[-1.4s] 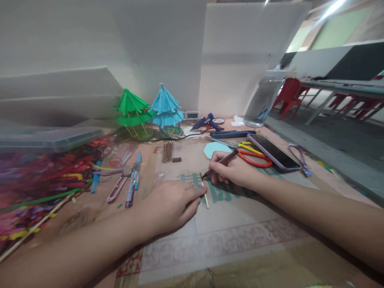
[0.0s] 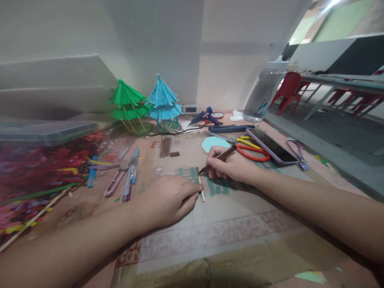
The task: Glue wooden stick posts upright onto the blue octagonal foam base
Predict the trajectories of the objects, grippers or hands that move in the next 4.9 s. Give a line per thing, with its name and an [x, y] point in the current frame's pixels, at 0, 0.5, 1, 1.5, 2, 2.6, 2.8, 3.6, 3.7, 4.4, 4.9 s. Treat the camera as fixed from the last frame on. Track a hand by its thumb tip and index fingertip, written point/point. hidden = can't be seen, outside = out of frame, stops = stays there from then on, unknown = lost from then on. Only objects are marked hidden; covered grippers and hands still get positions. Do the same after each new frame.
right hand: [205, 163]/[211, 166] [204, 164]/[211, 166] [204, 166]/[211, 168] [205, 162]/[212, 164] [206, 164]/[213, 166] [206, 163]/[213, 166] [206, 165]/[213, 167] [204, 155]/[210, 159] stops

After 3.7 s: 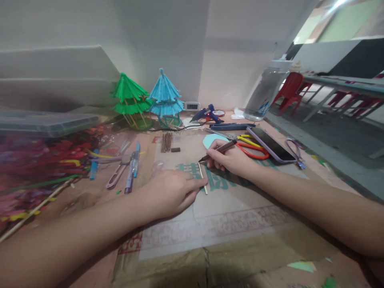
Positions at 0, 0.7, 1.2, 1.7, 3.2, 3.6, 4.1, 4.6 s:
left hand: [195, 190]/[206, 184] [194, 190]/[206, 183] [195, 190]/[206, 184] [195, 190]/[206, 183] [194, 190]/[206, 183] [195, 189]/[206, 183] [196, 190]/[205, 183] [201, 196]/[204, 163]
right hand: [205, 151]/[210, 155] [206, 154]/[212, 158] [205, 151]/[210, 156] [205, 152]/[210, 156] [205, 152]/[210, 156] [205, 152]/[209, 155] [206, 148]/[211, 153] [209, 143]/[208, 150]

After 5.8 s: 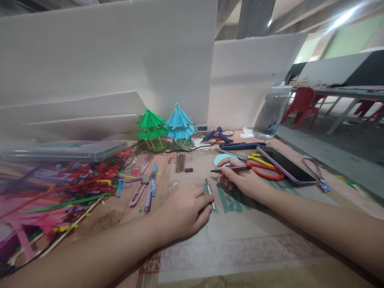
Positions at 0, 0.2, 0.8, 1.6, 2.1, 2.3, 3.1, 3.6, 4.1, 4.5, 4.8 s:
right hand: [219, 166]/[219, 170] [219, 168]/[222, 170] [221, 169]/[222, 169] [218, 170]/[223, 174] [216, 170]/[221, 173] [217, 172]/[222, 175] [218, 170]/[224, 174] [217, 172]/[224, 174] [217, 170]/[223, 173] [218, 173]/[224, 175] [218, 174]/[225, 176]

